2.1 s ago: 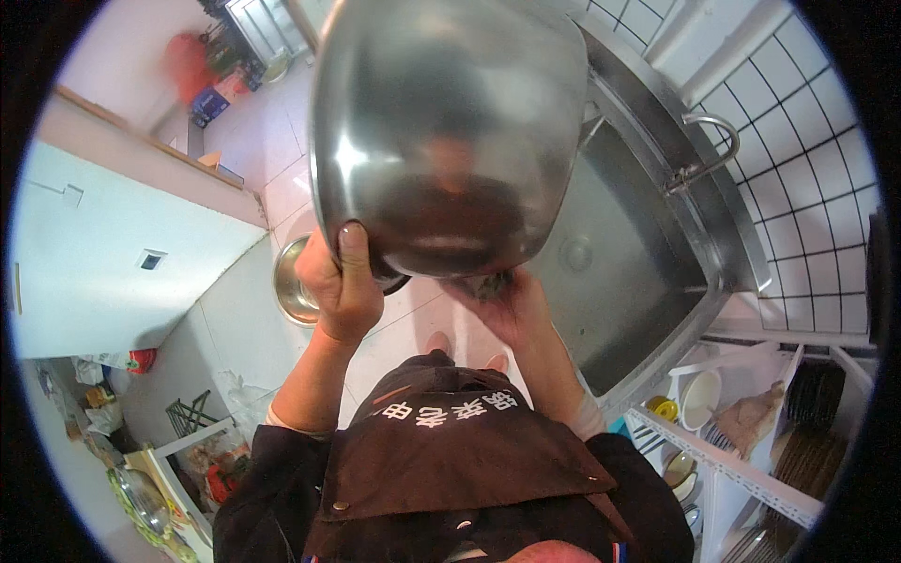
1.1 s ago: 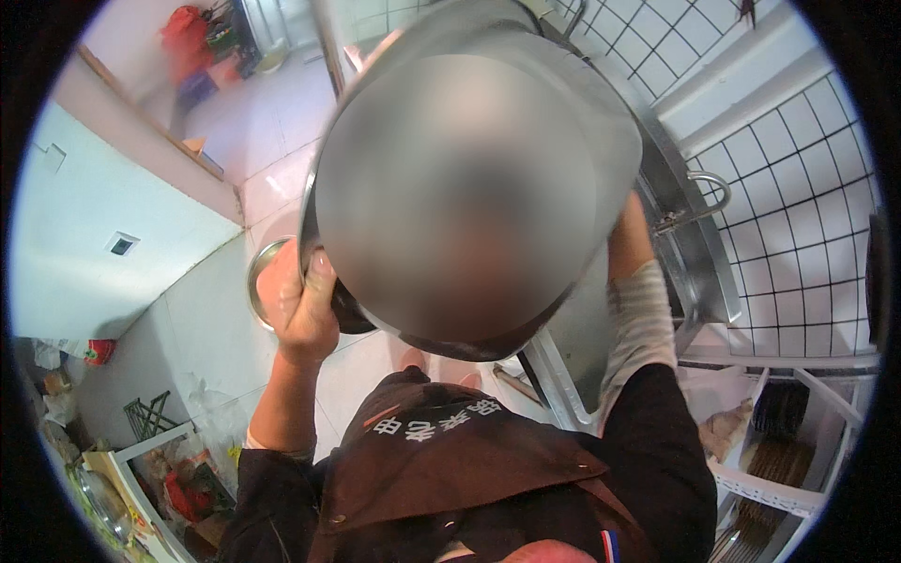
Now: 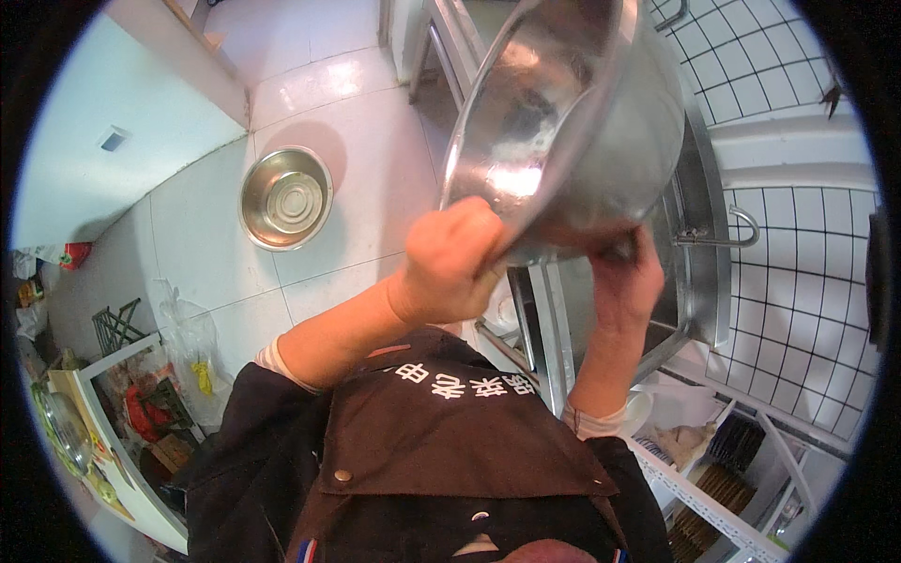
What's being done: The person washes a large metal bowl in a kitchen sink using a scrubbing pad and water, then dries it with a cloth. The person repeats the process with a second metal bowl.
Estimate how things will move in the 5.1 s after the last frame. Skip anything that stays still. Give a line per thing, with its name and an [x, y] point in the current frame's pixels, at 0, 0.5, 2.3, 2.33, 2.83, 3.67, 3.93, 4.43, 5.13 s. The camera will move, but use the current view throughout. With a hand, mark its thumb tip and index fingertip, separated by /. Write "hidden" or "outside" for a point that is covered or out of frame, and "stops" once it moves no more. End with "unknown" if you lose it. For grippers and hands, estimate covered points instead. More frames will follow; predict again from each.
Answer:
large steel bowl: [570, 134] [568, 207] [532, 216] [529, 214] [516, 210] [526, 219] [533, 225] [539, 241] [535, 238]
gray-brown cloth: [614, 249] hidden [573, 223] [576, 214] [483, 99] [620, 163] [631, 265] [633, 250] [627, 252]
left hand: [503, 250]/[496, 247] [522, 334]/[516, 323] [419, 214]/[398, 186] [419, 214]/[398, 185] [415, 218]/[397, 192] [420, 216]/[416, 197] [422, 217]/[420, 197] [467, 204]/[436, 170] [438, 163]/[436, 137]
right hand: [650, 229]/[628, 210] [703, 299]/[684, 278] [602, 202]/[591, 192] [600, 190]/[590, 180] [508, 62]/[501, 16] [630, 151]/[648, 154] [651, 240]/[663, 247] [645, 222]/[658, 218] [643, 232]/[655, 235]

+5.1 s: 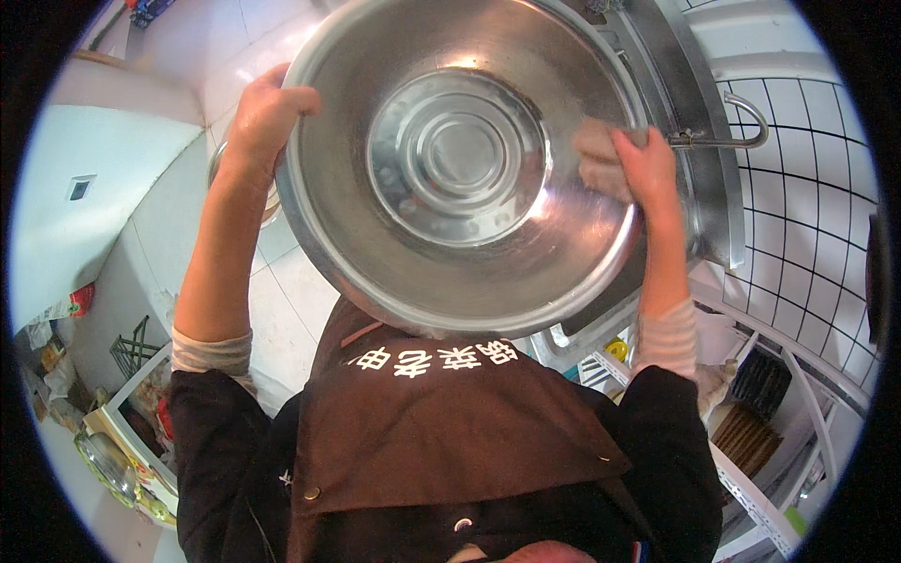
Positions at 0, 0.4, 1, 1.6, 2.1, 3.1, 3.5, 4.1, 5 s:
large steel bowl: [462, 159] [478, 147] [458, 151] [490, 151] [517, 186] [530, 169] [494, 163] [520, 162] [495, 143]
gray-brown cloth: [601, 159] [560, 269] [604, 141] [500, 292] [585, 169] [537, 183] [430, 208] [410, 179] [486, 184]
left hand: [311, 105]/[315, 78] [314, 155]/[313, 128] [302, 132]/[299, 108] [363, 167]/[354, 132] [392, 204]/[385, 176] [393, 180]/[390, 140] [361, 101]/[370, 37] [394, 206]/[384, 211] [454, 74]/[466, 19]
right hand: [615, 132]/[635, 136] [599, 237]/[617, 230] [615, 126]/[625, 111] [526, 285]/[524, 281] [590, 212]/[602, 199] [517, 232]/[526, 204] [442, 296]/[440, 222] [429, 275]/[429, 211] [489, 265]/[493, 213]

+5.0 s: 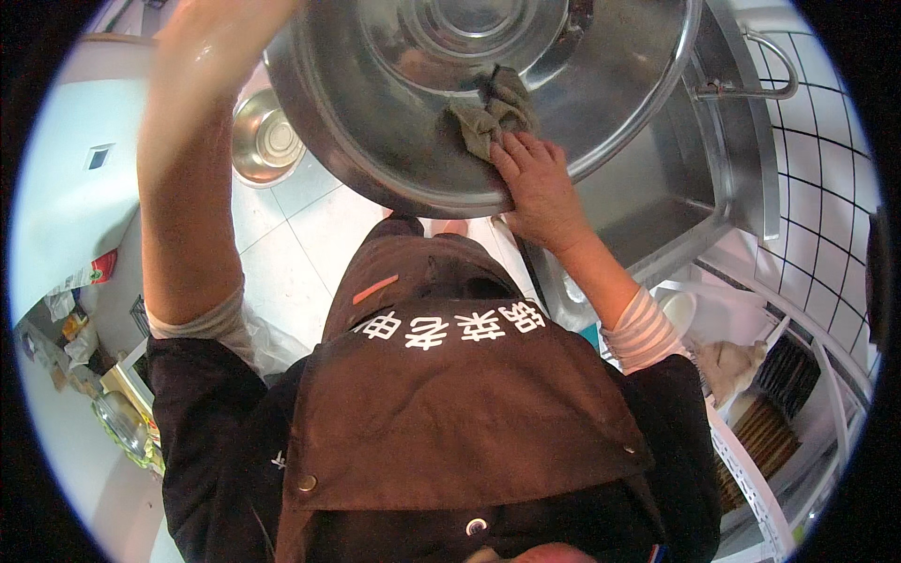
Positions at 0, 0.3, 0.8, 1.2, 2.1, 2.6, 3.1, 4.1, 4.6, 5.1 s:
large steel bowl: [479, 49] [516, 39] [504, 59] [503, 55] [520, 34] [545, 81] [503, 77] [474, 84] [478, 124] [497, 177]
gray-brown cloth: [489, 113] [432, 100] [580, 57] [454, 136] [500, 126] [594, 37] [422, 135] [599, 108] [464, 57] [521, 262]
left hand: outside [423, 138]/[416, 128] [332, 71]/[333, 68] [332, 65]/[334, 62] [344, 38]/[356, 12] [400, 117]/[415, 87] [372, 118]/[377, 88] [366, 134]/[371, 110] [362, 159]/[366, 133] [369, 199]/[365, 169]
right hand: [493, 201]/[497, 143] [411, 212]/[429, 131] [574, 102]/[576, 73] [475, 176]/[470, 156] [543, 143]/[528, 117] [620, 25]/[609, 25] [439, 169]/[422, 155] [581, 146]/[579, 128] [501, 75]/[489, 61] [530, 263]/[531, 256]

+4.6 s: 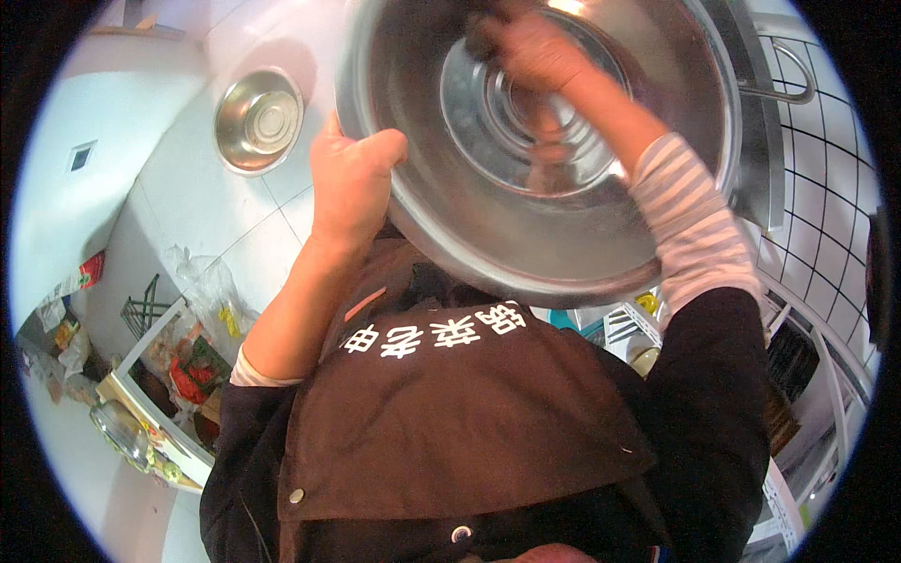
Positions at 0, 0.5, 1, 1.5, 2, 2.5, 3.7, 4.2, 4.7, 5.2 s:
large steel bowl: [538, 110] [542, 145] [422, 167] [157, 285] [146, 361] [121, 411] [128, 433] stops
gray-brown cloth: [486, 35] [548, 249] [553, 167] [333, 216] [348, 199] [196, 218] hidden [226, 257] [382, 261] [376, 329]
left hand: [392, 142]/[394, 113] [404, 188]/[397, 154] [282, 253]/[269, 227] [147, 345]/[142, 338] [150, 401]/[144, 397] [144, 458]/[142, 457] [138, 472]/[137, 471] [178, 368]/[178, 370] [234, 229]/[239, 230] [267, 170]/[273, 173]
right hand: [526, 56]/[512, 41] [559, 251]/[557, 244] [565, 193]/[565, 175] [325, 225]/[325, 211] [324, 187]/[334, 190] [176, 216]/[194, 219] [217, 252]/[231, 236] [207, 257]/[228, 248] [370, 250]/[387, 261] [375, 315]/[384, 324]

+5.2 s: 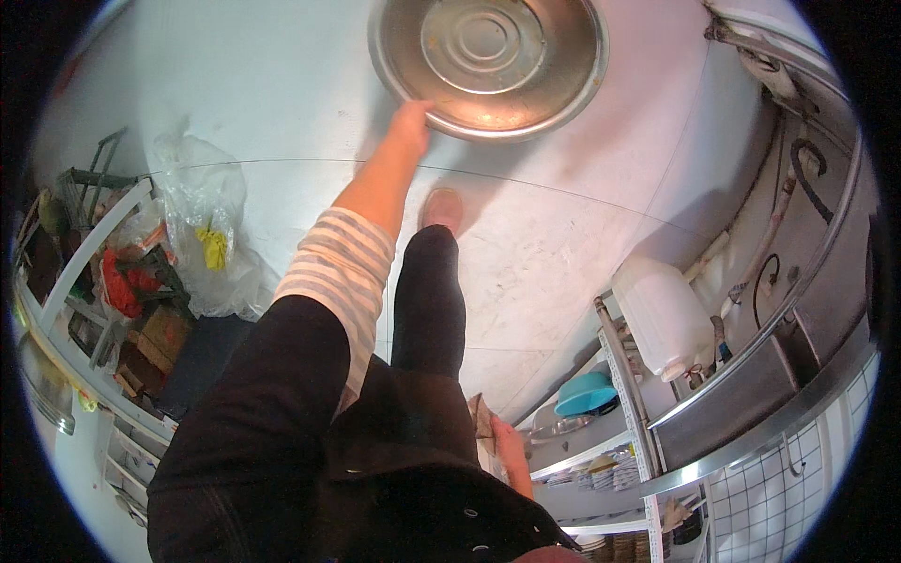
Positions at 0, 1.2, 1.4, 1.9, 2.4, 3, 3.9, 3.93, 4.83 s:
gray-brown cloth: [481, 426] [724, 442] [788, 452] [823, 393] [817, 380] stops
steel wool scrubbing pad: hidden [848, 355] [848, 355] [848, 355] [850, 354] [847, 251] [840, 282] [831, 282] [812, 282]
right hand: [493, 420]/[487, 420] [730, 448]/[729, 431] [785, 463]/[791, 445] [819, 393]/[816, 393] [848, 356]/[850, 358] [843, 270]/[846, 250] [839, 302]/[841, 276] [829, 303]/[829, 279] [815, 294]/[813, 271]

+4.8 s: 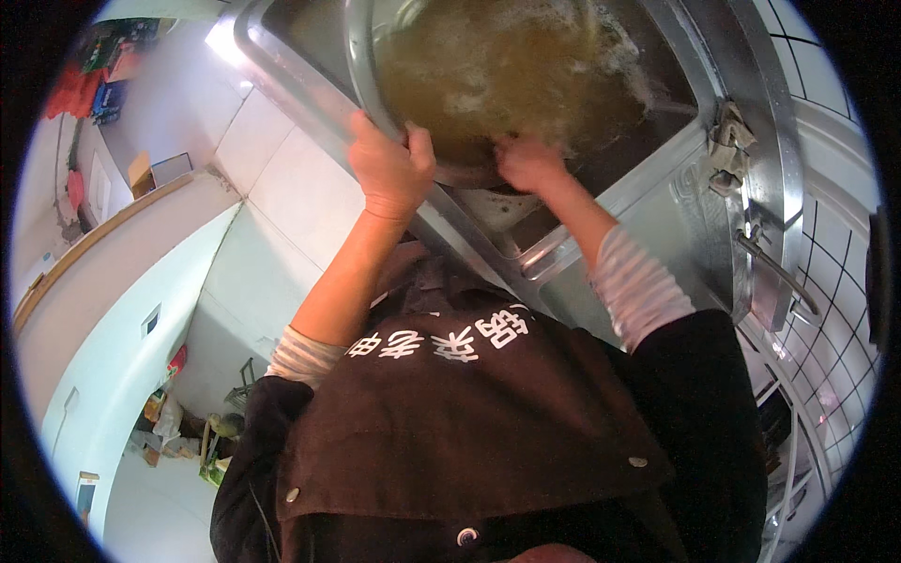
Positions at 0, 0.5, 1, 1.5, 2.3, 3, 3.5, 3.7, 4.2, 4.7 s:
smaller steel bowl: [472, 68] [459, 68] [456, 65] [444, 59] [444, 68] [449, 70] [444, 68] [442, 65] [447, 63] [425, 61]
steel wool scrubbing pad: [504, 145] [407, 124] [469, 135] [410, 120] [450, 135] [489, 130] [434, 132] [489, 120] [403, 115] [471, 121]
left hand: [413, 122]/[379, 114] [391, 103]/[377, 107] [386, 94]/[367, 95] [356, 44]/[337, 51] [344, 23]/[330, 29] [350, 39]/[339, 36] [369, 84]/[358, 73] [360, 67]/[347, 58] [352, 71]/[335, 60] [355, 77]/[331, 62]
right hand: [502, 157]/[494, 139] [407, 133]/[397, 109] [460, 144]/[451, 120] [418, 143]/[402, 122] [467, 173]/[444, 130] [506, 154]/[484, 124] [451, 162]/[426, 128] [520, 142]/[488, 108] [414, 151]/[392, 111] [485, 143]/[456, 121]

